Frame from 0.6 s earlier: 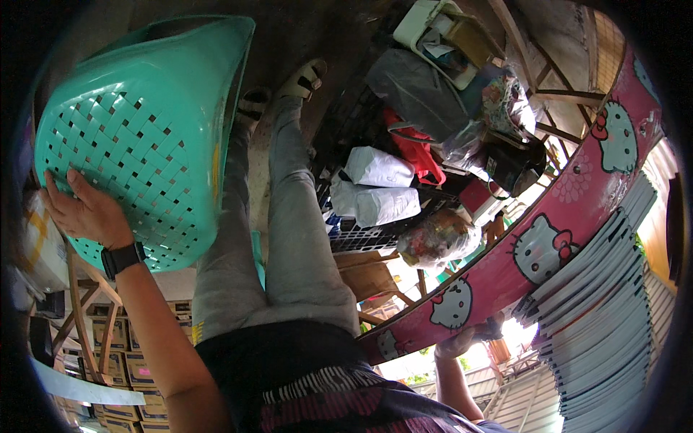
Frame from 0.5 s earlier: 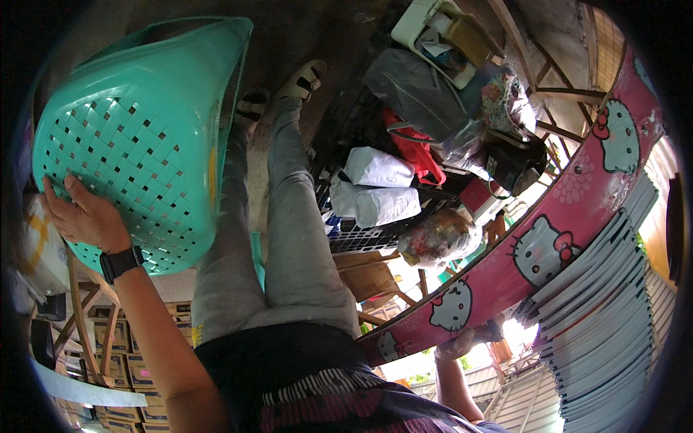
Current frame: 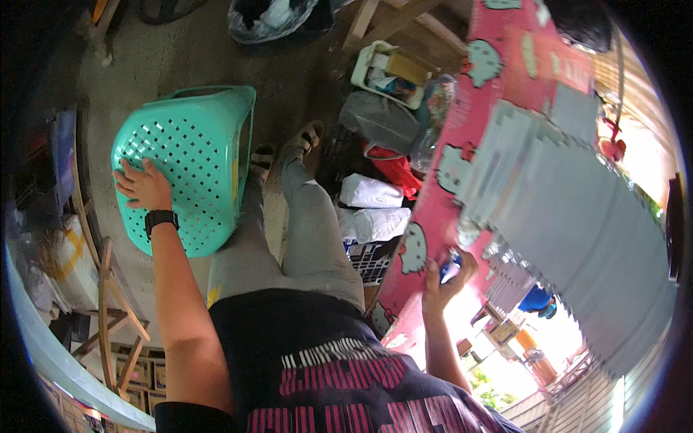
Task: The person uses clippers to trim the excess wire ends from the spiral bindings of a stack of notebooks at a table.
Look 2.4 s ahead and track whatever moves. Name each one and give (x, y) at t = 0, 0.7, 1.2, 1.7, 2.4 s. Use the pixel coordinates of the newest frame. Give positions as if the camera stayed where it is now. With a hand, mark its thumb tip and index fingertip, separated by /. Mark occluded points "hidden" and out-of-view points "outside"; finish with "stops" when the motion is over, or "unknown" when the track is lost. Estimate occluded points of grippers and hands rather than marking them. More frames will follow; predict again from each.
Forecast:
blue-handled clippers: (449, 266) (448, 244) (441, 232) (441, 225) (439, 224)
left hand: (150, 155)/(126, 156) (442, 212)/(450, 191) (438, 190)/(444, 180) stops
right hand: (429, 262)/(457, 251) (431, 256)/(455, 241) (416, 245)/(450, 234) (415, 240)/(450, 234) (418, 238)/(445, 234)

